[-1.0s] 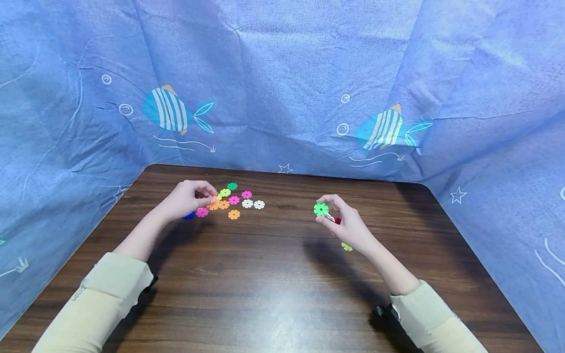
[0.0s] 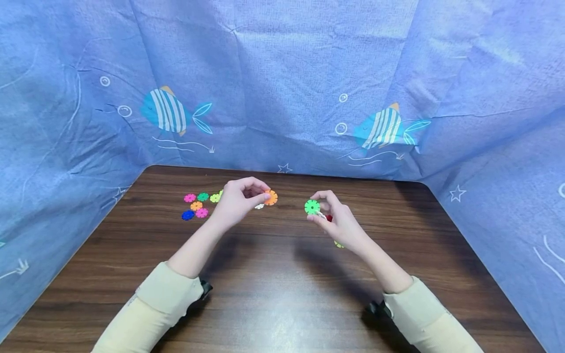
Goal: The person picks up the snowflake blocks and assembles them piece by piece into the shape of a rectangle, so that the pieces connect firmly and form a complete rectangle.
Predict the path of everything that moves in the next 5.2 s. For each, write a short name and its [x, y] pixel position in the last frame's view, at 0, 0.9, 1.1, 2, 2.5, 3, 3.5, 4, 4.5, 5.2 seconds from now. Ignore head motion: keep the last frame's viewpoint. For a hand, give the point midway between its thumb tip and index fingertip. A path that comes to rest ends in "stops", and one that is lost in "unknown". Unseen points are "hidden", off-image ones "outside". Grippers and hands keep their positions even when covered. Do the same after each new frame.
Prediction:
multicolored snowflake block chain: [313, 207] [303, 211] [303, 213] [310, 212] [316, 211] [317, 213] [319, 211] [322, 211] [324, 211] [319, 213]
orange snowflake block: [271, 197] [293, 204] [294, 206] [302, 203] [309, 202] [308, 204] [312, 202] stops
orange snowflake block: [233, 214] [233, 214] [233, 214] [233, 214] [233, 214] [233, 214] [234, 216] [233, 214] [237, 201] [263, 189]
red and yellow snowflake block section: [334, 230] [326, 226] [326, 226] [332, 238] stops
left hand: [269, 194] [291, 201] [293, 205] [287, 199] [249, 193] [236, 209] [236, 216] [234, 214] [239, 199] [263, 184]
right hand: [310, 210] [301, 214] [300, 215] [306, 214] [313, 214] [313, 216] [315, 214] [316, 211] stops

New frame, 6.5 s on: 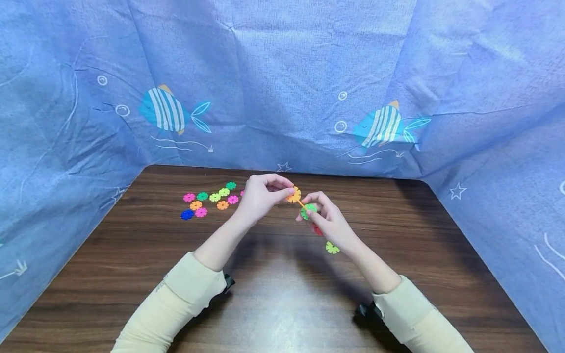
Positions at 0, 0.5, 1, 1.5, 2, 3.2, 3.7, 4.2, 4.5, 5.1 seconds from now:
multicolored snowflake block chain: [308, 212] [308, 214] [306, 215] [314, 212] [319, 212] [318, 215] [319, 217] [317, 220] [317, 222] [313, 218]
orange snowflake block: [302, 205] [304, 206] [301, 207] [313, 203] [321, 202] [321, 205] [322, 207] [318, 210] stops
orange snowflake block: [294, 194] [296, 197] [294, 196] [310, 191] [320, 191] [322, 194] [323, 196] [319, 198] [317, 200] [315, 196]
pink snowflake block: [200, 212] [200, 212] [200, 212] [200, 212] [200, 212] [201, 212] [202, 213] [222, 203] [235, 200] [264, 195]
red and yellow snowflake block section: [326, 239] [326, 240] [326, 241] [319, 244] [319, 247] [318, 246] [317, 248] [313, 251] [313, 255] [308, 249]
left hand: [294, 189] [296, 192] [291, 185] [259, 177] [225, 189] [202, 213] [200, 211] [219, 201] [233, 199] [262, 190]
right hand: [304, 208] [304, 209] [304, 207] [315, 203] [322, 196] [323, 199] [324, 202] [320, 202] stops

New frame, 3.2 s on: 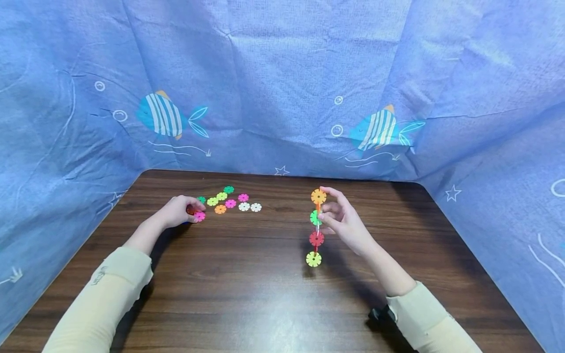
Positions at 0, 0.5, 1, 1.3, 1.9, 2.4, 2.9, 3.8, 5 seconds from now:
multicolored snowflake block chain: [315, 218] [316, 220] [314, 222] [314, 225] [310, 221] [306, 218] [304, 214] [301, 214] [319, 216]
orange snowflake block: [318, 208] [319, 210] [315, 213] [314, 214] [312, 211] [306, 209] [304, 207] [303, 211] [323, 207]
orange snowflake block: [319, 197] [320, 199] [316, 201] [314, 203] [312, 199] [305, 198] [302, 198] [303, 204] [328, 199]
pink snowflake block: [199, 216] [200, 217] [220, 207] [233, 204] [261, 199] [281, 199] [289, 199] [293, 206] [317, 194]
red and yellow snowflake block section: [315, 249] [314, 251] [311, 254] [311, 257] [306, 252] [304, 244] [303, 235] [288, 232] [287, 233]
left hand: [200, 216] [198, 215] [217, 205] [231, 202] [260, 194] [279, 193] [288, 195] [291, 201] [286, 229]
right hand: [320, 202] [321, 205] [317, 205] [316, 204] [315, 202] [309, 200] [306, 201] [306, 207] [327, 201]

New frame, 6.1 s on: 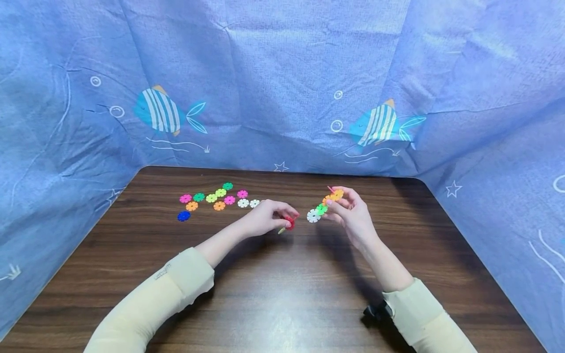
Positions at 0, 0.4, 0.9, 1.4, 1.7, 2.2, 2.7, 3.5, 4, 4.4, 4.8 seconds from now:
multicolored snowflake block chain: [321, 209] [323, 202] [319, 202] [313, 199] [311, 197] [310, 197] [309, 203] [305, 219] [305, 222] stops
orange snowflake block: [328, 201] [328, 195] [325, 193] [320, 190] [319, 188] [317, 187] [316, 193] [309, 209] [305, 212] [303, 214] [305, 217]
orange snowflake block: [336, 195] [339, 189] [336, 188] [328, 182] [326, 180] [326, 178] [322, 184] [315, 197] [306, 203] [303, 206] [304, 208]
pink snowflake block: [331, 189] [335, 183] [333, 182] [324, 179] [325, 179] [323, 179] [321, 183] [311, 197] [298, 201] [294, 205] [295, 206]
red and yellow snowflake block section: [288, 225] [291, 226] [289, 226] [288, 225] [290, 225] [291, 225] [292, 232] [295, 246] [301, 252] stops
left hand: [295, 222] [298, 221] [297, 221] [296, 219] [296, 217] [299, 217] [300, 224] [298, 238] [300, 240] [298, 242] [295, 239]
right hand: [330, 196] [333, 189] [330, 188] [320, 190] [319, 190] [316, 190] [313, 195] [311, 199] [305, 205] [301, 207] [303, 209]

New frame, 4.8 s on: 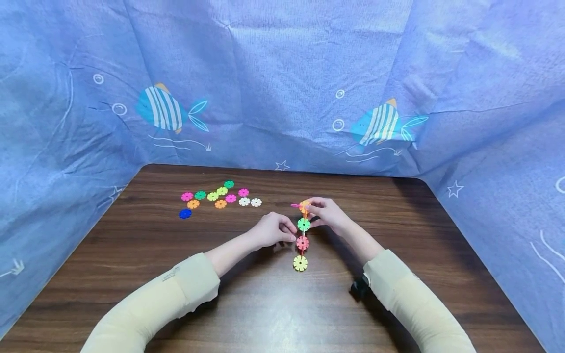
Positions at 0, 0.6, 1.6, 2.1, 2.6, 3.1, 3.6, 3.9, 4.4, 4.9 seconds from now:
blue snowflake block: [185, 214] [185, 214] [187, 213] [186, 213] [201, 207] [241, 199] [274, 201] [284, 205] [291, 207] [294, 207]
red and yellow snowflake block section: [302, 253] [301, 259] [308, 262] [303, 257] [313, 262] [313, 261] stops
left hand: [295, 238] [248, 212] [188, 211] [184, 215] [197, 205] [240, 198] [273, 199] [283, 203] [291, 205] [293, 205]

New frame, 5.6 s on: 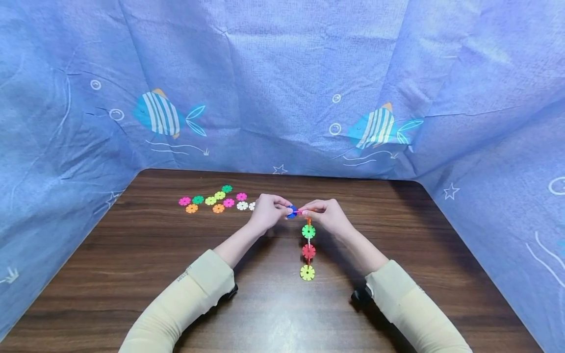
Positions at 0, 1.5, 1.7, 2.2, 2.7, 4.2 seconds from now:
white snowflake block: [242, 205] [242, 205] [241, 205] [239, 208] [243, 202] [283, 209]
left hand: [292, 209] [242, 205] [243, 207] [239, 210] [244, 203] [284, 211]

